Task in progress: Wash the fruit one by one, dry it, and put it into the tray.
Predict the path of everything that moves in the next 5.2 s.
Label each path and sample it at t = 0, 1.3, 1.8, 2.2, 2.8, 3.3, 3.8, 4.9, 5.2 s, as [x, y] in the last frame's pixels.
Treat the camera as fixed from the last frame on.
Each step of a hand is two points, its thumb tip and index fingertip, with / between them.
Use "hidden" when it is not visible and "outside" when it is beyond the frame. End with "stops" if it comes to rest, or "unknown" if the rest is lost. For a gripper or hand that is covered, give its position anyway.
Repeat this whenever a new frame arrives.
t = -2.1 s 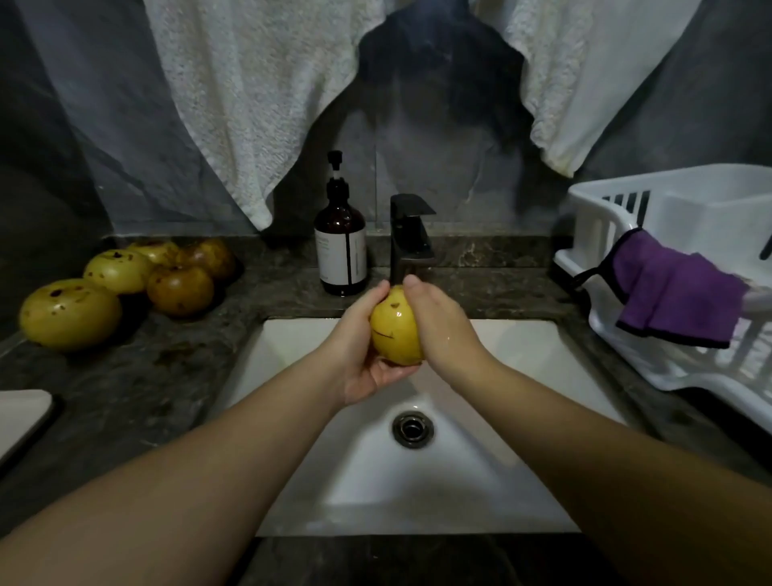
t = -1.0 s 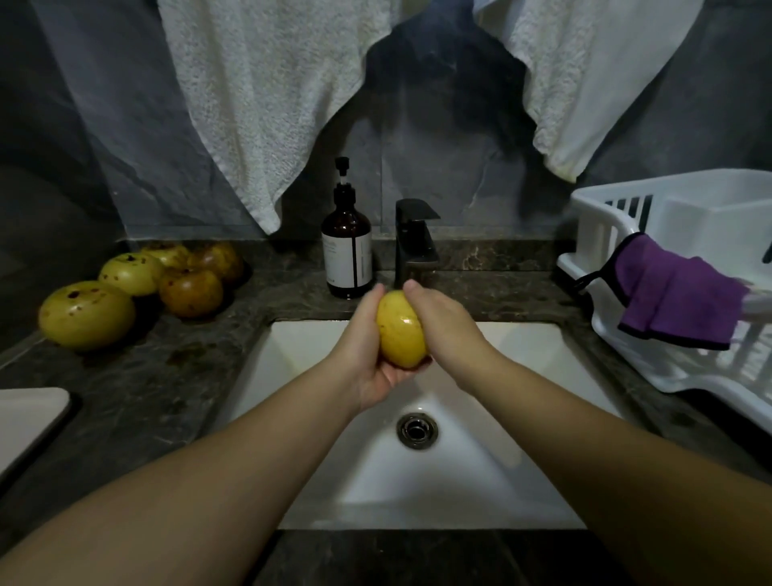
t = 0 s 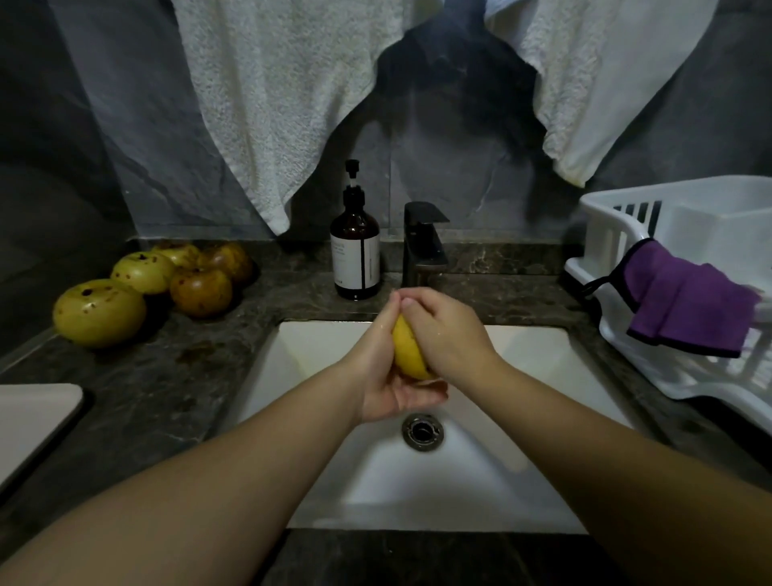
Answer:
left hand: [412, 293]/[439, 333] [435, 302]/[450, 358] [426, 289]/[439, 327] [426, 291]/[433, 324] [426, 294]/[433, 330] [421, 290]/[432, 321] [419, 296]/[433, 344] [416, 292]/[434, 322] [411, 285]/[414, 304]
right hand: [406, 295]/[394, 289] [424, 293]/[403, 290] [422, 283]/[407, 291] [423, 283]/[400, 292] [425, 287]/[404, 291] [422, 284]/[401, 291] [413, 291]/[397, 291] [417, 289]/[404, 292] [419, 282]/[404, 293]

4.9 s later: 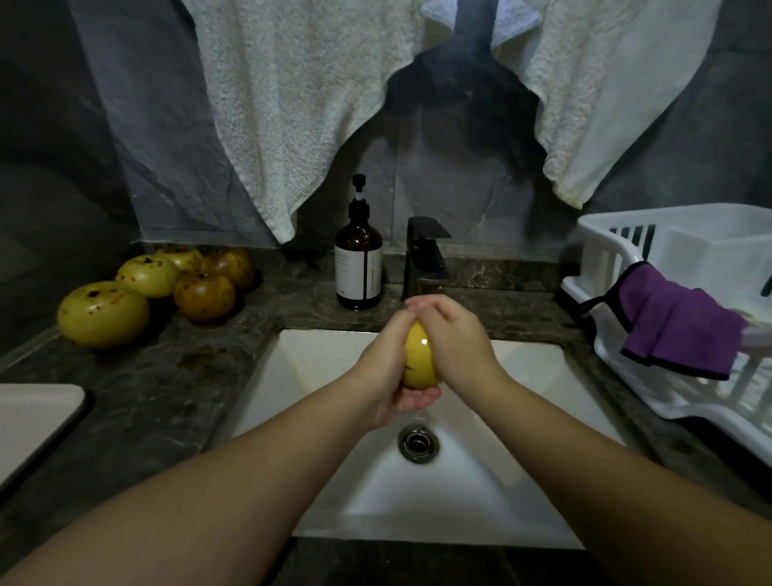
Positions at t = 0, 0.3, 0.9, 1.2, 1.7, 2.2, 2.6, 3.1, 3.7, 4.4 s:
left hand: [418, 305]/[434, 335] [413, 298]/[415, 317] [425, 314]/[412, 324] [401, 303]/[407, 319] [425, 308]/[416, 321] [426, 320]/[424, 338] [431, 323]/[436, 351] [433, 314]/[444, 353] [419, 304]/[423, 335] [417, 312]/[421, 345]
right hand: [419, 302]/[405, 305] [421, 295]/[405, 306] [428, 308]/[415, 332] [414, 306]/[411, 314] [427, 306]/[413, 332] [428, 313]/[421, 339] [431, 301]/[427, 310] [427, 305]/[418, 312] [433, 303]/[418, 308] [423, 308]/[416, 324]

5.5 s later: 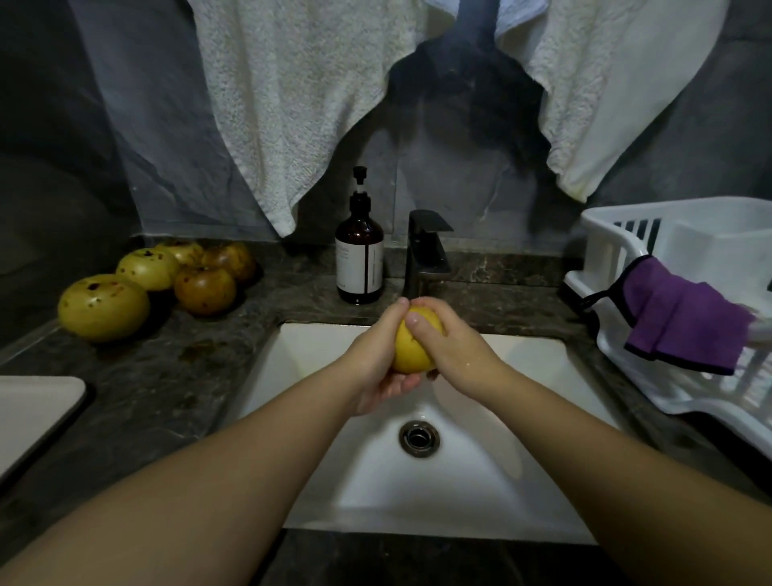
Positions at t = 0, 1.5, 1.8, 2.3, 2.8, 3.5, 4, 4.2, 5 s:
yellow fruit with a dark scratch: [417, 340] [403, 336] [404, 338] [406, 336] [406, 339] [404, 335] [406, 337] [398, 339] [410, 336]
left hand: [410, 297]/[419, 333] [400, 293]/[418, 322] [395, 297]/[418, 327] [394, 296]/[414, 324] [397, 298]/[413, 325] [394, 294]/[404, 317] [395, 295]/[407, 320] [386, 297]/[399, 322] [403, 301]/[425, 348]

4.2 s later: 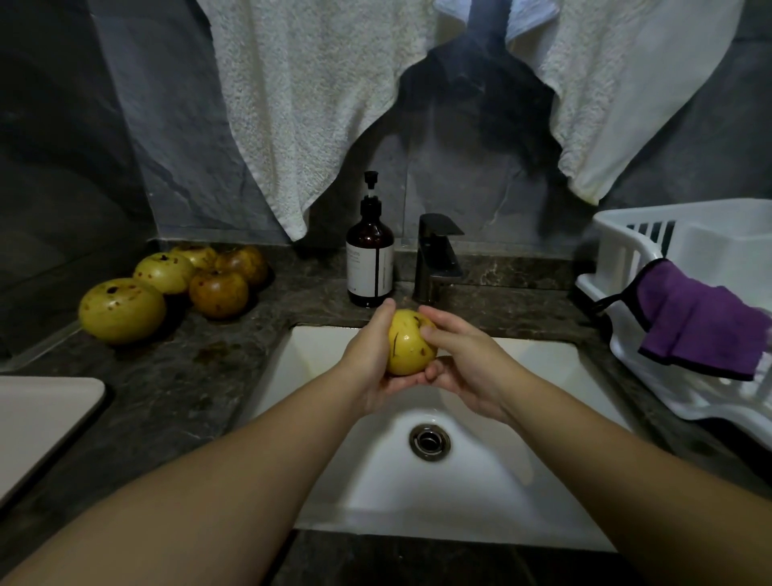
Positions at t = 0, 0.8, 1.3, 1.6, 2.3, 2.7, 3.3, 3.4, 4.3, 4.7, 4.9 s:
yellow fruit with a dark scratch: [409, 342] [421, 339] [416, 341] [416, 341] [419, 340] [403, 336] [412, 337] [410, 334] [434, 336] [430, 352] [438, 338]
left hand: [397, 300]/[409, 325] [414, 304]/[436, 351] [409, 301]/[436, 340] [410, 301]/[436, 343] [414, 300]/[433, 338] [391, 296]/[423, 327] [400, 300]/[419, 328] [398, 299]/[419, 326] [422, 293]/[430, 317] [433, 306]/[430, 328] [425, 298]/[439, 332]
right hand: [420, 326]/[416, 305] [415, 322]/[418, 292] [412, 325]/[418, 300] [419, 334]/[415, 309] [432, 334]/[423, 301] [396, 375]/[411, 305] [407, 354]/[422, 321] [408, 353]/[420, 321] [430, 304]/[430, 300] [440, 310]/[427, 337] [444, 303]/[438, 303]

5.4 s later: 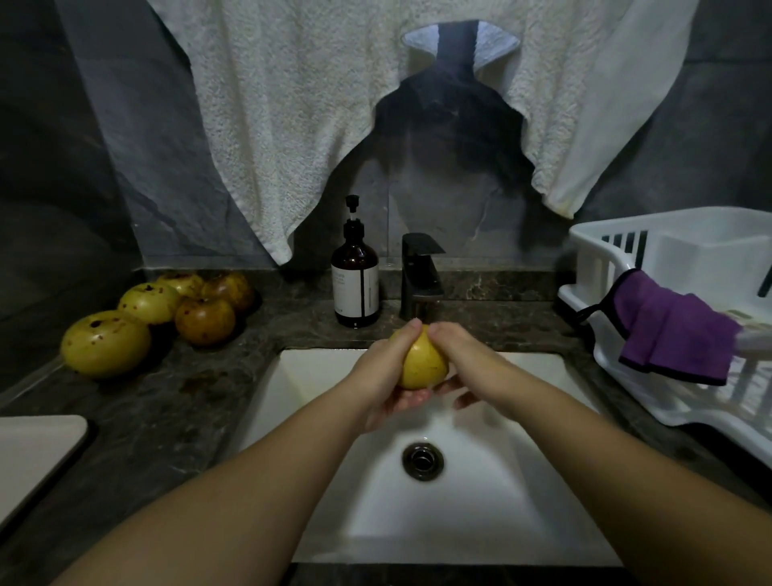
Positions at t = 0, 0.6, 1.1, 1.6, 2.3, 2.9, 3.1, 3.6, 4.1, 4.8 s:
yellow fruit with a dark scratch: [422, 359] [423, 345] [422, 344] [428, 348] [424, 368] [430, 365] [434, 372] stops
left hand: [423, 319]/[423, 340] [422, 315]/[415, 326] [422, 311]/[413, 318] [430, 316]/[421, 326] [412, 320]/[418, 350] [423, 318]/[428, 347] [430, 325]/[437, 354] [429, 324]/[433, 355] [415, 318]/[424, 346] [420, 323]/[426, 343]
right hand: [428, 324]/[423, 330] [429, 270]/[427, 256] [425, 272]/[424, 243] [425, 272]/[425, 239] [420, 334]/[419, 342] [431, 328]/[425, 342] [435, 332]/[432, 343] [433, 333]/[430, 344] [432, 331]/[433, 337] [427, 329]/[428, 337]

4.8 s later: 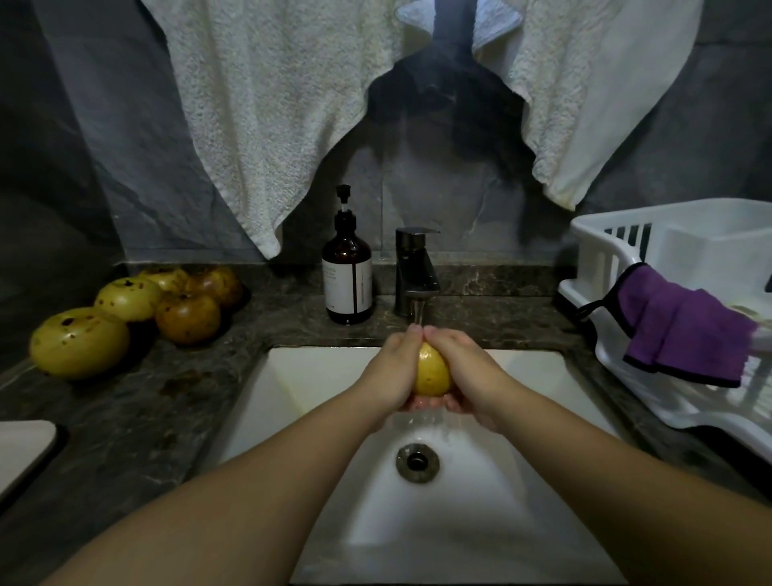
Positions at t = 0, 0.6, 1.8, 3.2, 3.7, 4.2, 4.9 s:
yellow fruit with a dark scratch: [431, 367] [426, 372] [430, 369] [416, 370] [413, 366] stops
left hand: [415, 320]/[421, 340] [405, 325]/[420, 350] [417, 321]/[423, 348] [409, 321]/[408, 351] [409, 315]/[406, 342] [401, 323]/[411, 365] [406, 319]/[398, 343]
right hand: [422, 326]/[423, 334] [420, 328]/[420, 342] [426, 324]/[425, 347] [421, 322]/[412, 345] [420, 318]/[409, 350] [411, 327]/[400, 338] [410, 323]/[401, 342]

